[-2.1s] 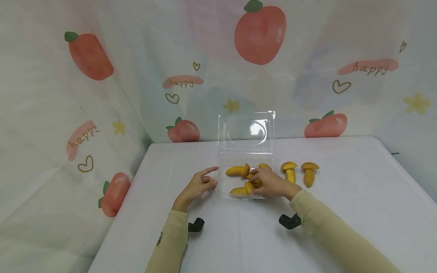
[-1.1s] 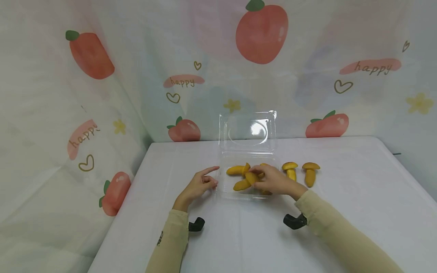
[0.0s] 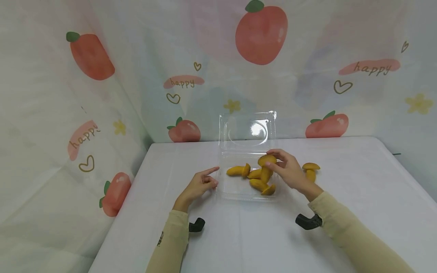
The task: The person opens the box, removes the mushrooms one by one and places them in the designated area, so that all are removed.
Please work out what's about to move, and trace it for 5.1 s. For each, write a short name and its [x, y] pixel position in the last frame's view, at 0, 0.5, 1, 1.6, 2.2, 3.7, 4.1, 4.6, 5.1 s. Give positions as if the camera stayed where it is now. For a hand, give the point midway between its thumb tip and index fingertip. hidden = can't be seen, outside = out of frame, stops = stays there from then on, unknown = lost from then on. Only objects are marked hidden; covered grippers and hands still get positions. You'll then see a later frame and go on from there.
yellow toy mushroom: [266, 168] [278, 165] [291, 164] [306, 166] [323, 168] [331, 176] stops
right hand: [273, 157] [283, 154] [296, 152] [312, 155] [330, 155] [338, 164] [340, 163] [347, 164] [353, 160]

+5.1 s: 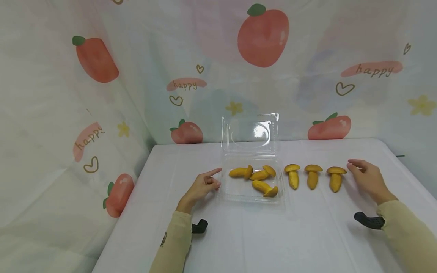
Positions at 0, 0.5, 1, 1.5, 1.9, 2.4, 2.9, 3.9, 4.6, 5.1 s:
yellow toy mushroom: [265, 188] [265, 188] [265, 188] [265, 188] [265, 188] [265, 188] [265, 188] [264, 174] [273, 167] [279, 162]
right hand: [356, 162] [344, 157] [323, 157] [306, 160] [295, 164] [281, 172] [275, 187] [274, 172] [280, 156] [286, 153]

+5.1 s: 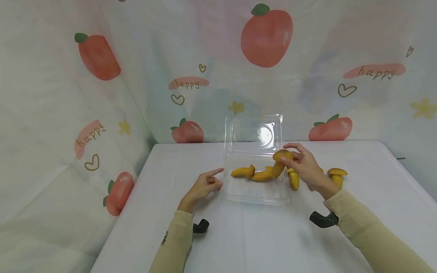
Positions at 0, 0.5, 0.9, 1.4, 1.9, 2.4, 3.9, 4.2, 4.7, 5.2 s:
yellow toy mushroom: [281, 162] [296, 161] [308, 160] [321, 161] [336, 164] [347, 166] [360, 182] stops
right hand: [288, 153] [301, 149] [312, 150] [325, 151] [340, 153] [350, 155] [368, 171] [369, 171] [371, 170] [380, 171]

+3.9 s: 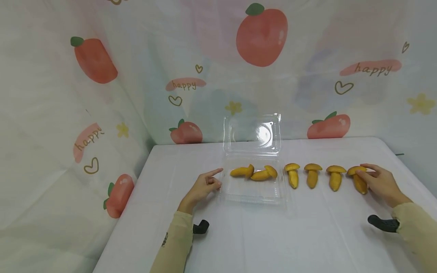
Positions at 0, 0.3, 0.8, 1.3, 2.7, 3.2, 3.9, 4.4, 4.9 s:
right hand: [367, 168] [367, 168] [370, 167] [379, 168] [342, 156] [321, 157] [298, 160] [284, 165] [275, 170]

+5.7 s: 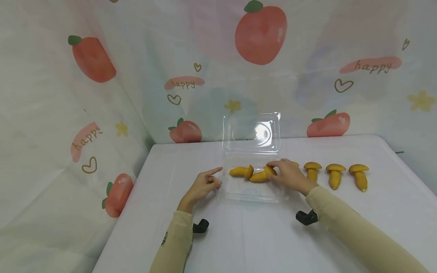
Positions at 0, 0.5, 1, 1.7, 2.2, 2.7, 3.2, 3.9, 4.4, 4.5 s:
yellow toy mushroom: [263, 175] [271, 161] [279, 156] [297, 153] [318, 154] [343, 156] [362, 163] [383, 174] [382, 178] [382, 178]
right hand: [275, 170] [280, 157] [289, 148] [307, 145] [330, 146] [352, 146] [371, 150] [397, 162] [397, 168] [397, 168]

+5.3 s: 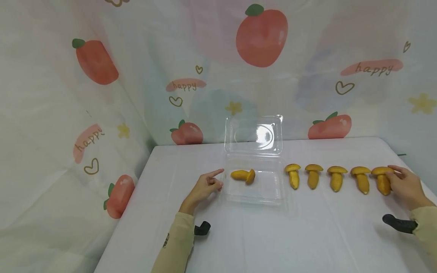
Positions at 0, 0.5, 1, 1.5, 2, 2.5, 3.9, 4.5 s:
right hand: [397, 171] [396, 170] [399, 170] [402, 170] [398, 162] [367, 158] [300, 164] [279, 166]

